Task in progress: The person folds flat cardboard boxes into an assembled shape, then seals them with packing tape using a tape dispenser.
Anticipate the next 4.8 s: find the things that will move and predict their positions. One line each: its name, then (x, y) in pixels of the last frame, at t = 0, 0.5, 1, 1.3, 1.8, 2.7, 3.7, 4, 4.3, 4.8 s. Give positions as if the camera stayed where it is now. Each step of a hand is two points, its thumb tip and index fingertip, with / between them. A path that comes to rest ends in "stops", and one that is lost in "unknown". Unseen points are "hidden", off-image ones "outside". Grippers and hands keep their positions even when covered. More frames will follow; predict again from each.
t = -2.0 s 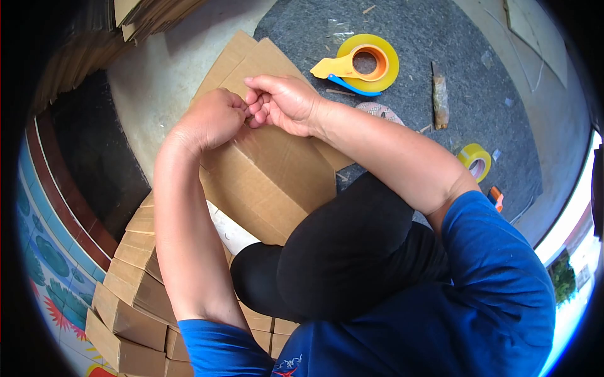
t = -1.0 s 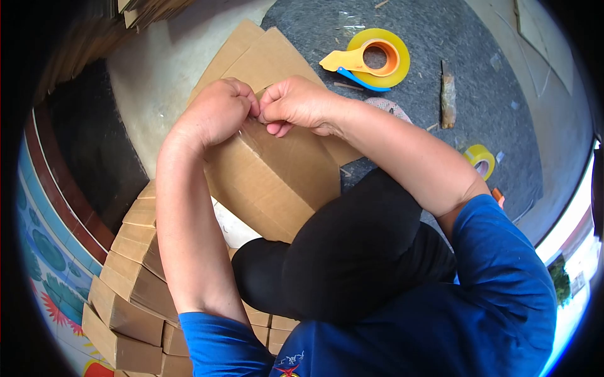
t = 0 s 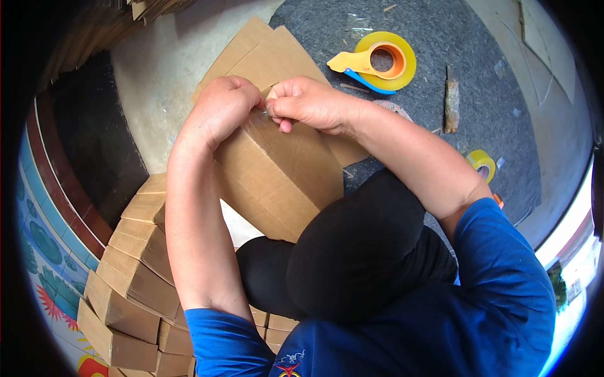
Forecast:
brown cardboard box: (277, 172) (278, 171) (277, 172) (278, 171) (280, 169) (269, 171) (265, 187) stops
yellow and blue tape dispenser: (379, 62) (379, 62) (379, 62) (379, 62) (379, 62) (379, 62) (379, 62) (377, 61) (380, 59) (323, 376)
left hand: (250, 97)/(257, 103) (259, 109)/(259, 110) (255, 91)/(263, 95) (255, 92)/(262, 96) (241, 80)/(247, 76) (147, 132)/(136, 118) (219, 167)/(221, 159) (217, 192)/(220, 183) (206, 226)/(205, 214) outside
right hand: (269, 112)/(276, 119) (264, 123)/(268, 124) (275, 107)/(286, 111) (266, 113)/(277, 116) (273, 108)/(282, 108) (260, 68)/(261, 55) (330, 103)/(333, 82) (370, 97)/(379, 73) (391, 107)/(395, 83) (395, 376)/outside

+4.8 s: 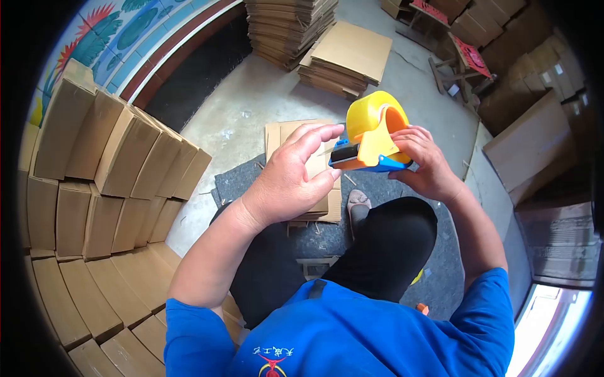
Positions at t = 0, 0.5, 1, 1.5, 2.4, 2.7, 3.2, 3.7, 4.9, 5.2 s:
brown cardboard box: (316, 165) (316, 165) (316, 165) (316, 165) (316, 165) (307, 172) (303, 173) stops
yellow and blue tape dispenser: (373, 134) (352, 201) (350, 195) (342, 193) (342, 202) (345, 201) (342, 201) (342, 203) (361, 206) (357, 222)
left hand: (332, 172)/(339, 129) (302, 198)/(315, 191) (265, 198)/(266, 201) (268, 190)/(264, 198) (280, 208)/(267, 198) (304, 241)/(286, 218) (288, 226)/(273, 201) (323, 222)/(303, 194) unknown
right hand: (392, 174)/(391, 147) (381, 221)/(370, 200) (349, 192)/(361, 194) (339, 187)/(355, 190) (340, 199)/(354, 198) (340, 198)/(354, 196) (340, 198)/(353, 197) (344, 200)/(356, 200) (347, 201)/(352, 202) (340, 220)/(343, 206)

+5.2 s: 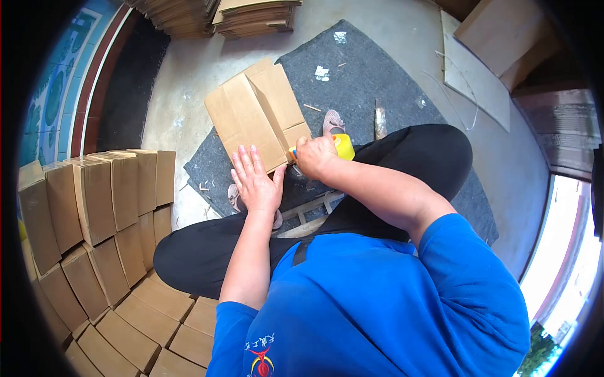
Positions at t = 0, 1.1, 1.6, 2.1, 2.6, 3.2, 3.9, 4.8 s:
brown cardboard box: (245, 123) (252, 125) (250, 120) (254, 118) (250, 121) (250, 121) (252, 127) (258, 129)
yellow and blue tape dispenser: (326, 151) (293, 183) (341, 93) (312, 76) (271, 130) (233, 116) (216, 127) (229, 114)
left hand: (282, 166)/(250, 145) (231, 91)/(221, 77) (199, 127)/(199, 136) (213, 133)/(213, 133) (218, 138)/(247, 134) (196, 151)/(199, 151) (207, 147)/(210, 147) (211, 138)/(213, 140)
right hand: (304, 156)/(304, 139) (287, 197)/(282, 177) (313, 117)/(313, 108) (306, 78)/(327, 64) (276, 128)/(289, 109) (230, 115)/(251, 94) (215, 128)/(231, 105) (221, 122)/(239, 97)

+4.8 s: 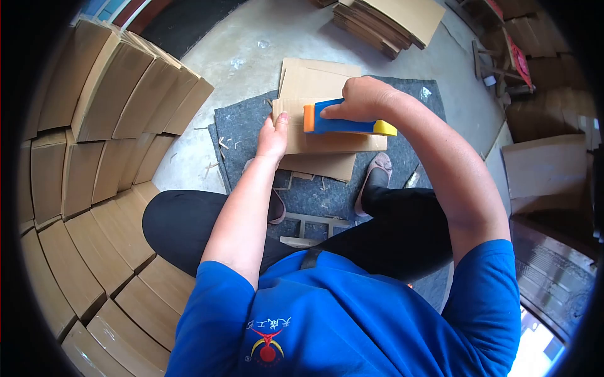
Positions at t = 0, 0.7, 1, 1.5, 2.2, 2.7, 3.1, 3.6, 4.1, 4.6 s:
brown cardboard box: (328, 134) (329, 128) (344, 122) (340, 123) (347, 120) (356, 121) (369, 125) (362, 125) (341, 119) (328, 127)
yellow and blue tape dispenser: (344, 119) (426, 124) (425, 126) (429, 126) (413, 124) (435, 132) (425, 131) (410, 146) stops
left hand: (285, 113)/(278, 113) (280, 114)/(274, 115) (299, 113)/(292, 91) (394, 142)/(388, 105) (388, 142)/(384, 110) (386, 150)/(388, 107) (382, 135)/(386, 108) (378, 119)/(386, 102) (372, 115)/(380, 107) (257, 131)/(259, 131)
right hand: (327, 117)/(351, 103) (423, 121)/(433, 121) (424, 120)/(433, 120) (429, 119)/(436, 121) (418, 122)/(418, 120) (406, 131)/(404, 124) (414, 131)/(414, 118) (384, 108)/(382, 102) (384, 113)/(386, 101) (379, 116)/(380, 106)

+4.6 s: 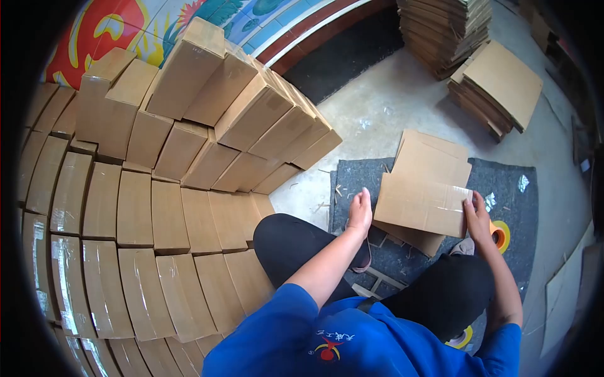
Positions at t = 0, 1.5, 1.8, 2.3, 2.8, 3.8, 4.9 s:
brown cardboard box: (423, 203) (126, 83) (122, 67) (142, 67) (138, 68) (124, 77) (124, 77)
left hand: (364, 191)/(367, 191) (138, 123)/(114, 125) (125, 119)/(106, 116) (146, 149)/(139, 143) (280, 193)/(279, 185) (257, 199)/(260, 196) (372, 220)/(377, 205)
right hand: (466, 202)/(471, 192) (163, 77)/(193, 50) (174, 71)/(179, 40) (147, 41)/(155, 16) (154, 47)/(146, 30) (99, 113)/(88, 97) (423, 254)/(434, 228)

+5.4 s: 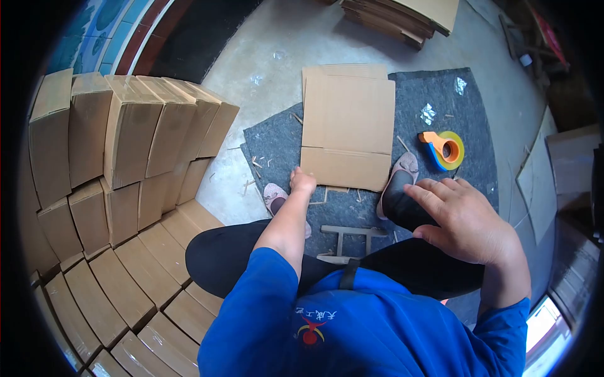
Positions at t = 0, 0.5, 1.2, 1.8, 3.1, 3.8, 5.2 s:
brown cardboard box: (348, 132) (356, 131) (383, 168) (345, 156) (350, 149) (343, 160) (339, 151)
left hand: (312, 175)/(297, 168) (331, 171)/(323, 172) (377, 176)/(376, 179) (309, 134)/(303, 138) (356, 143)/(355, 114) (352, 217)/(354, 192) (350, 180)/(340, 152)
right hand: (422, 228)/(412, 186) (421, 222)/(416, 180) (386, 168)/(392, 148) (379, 193)/(384, 194) (374, 191)/(380, 181) (366, 193)/(376, 186) (348, 206)/(365, 163)

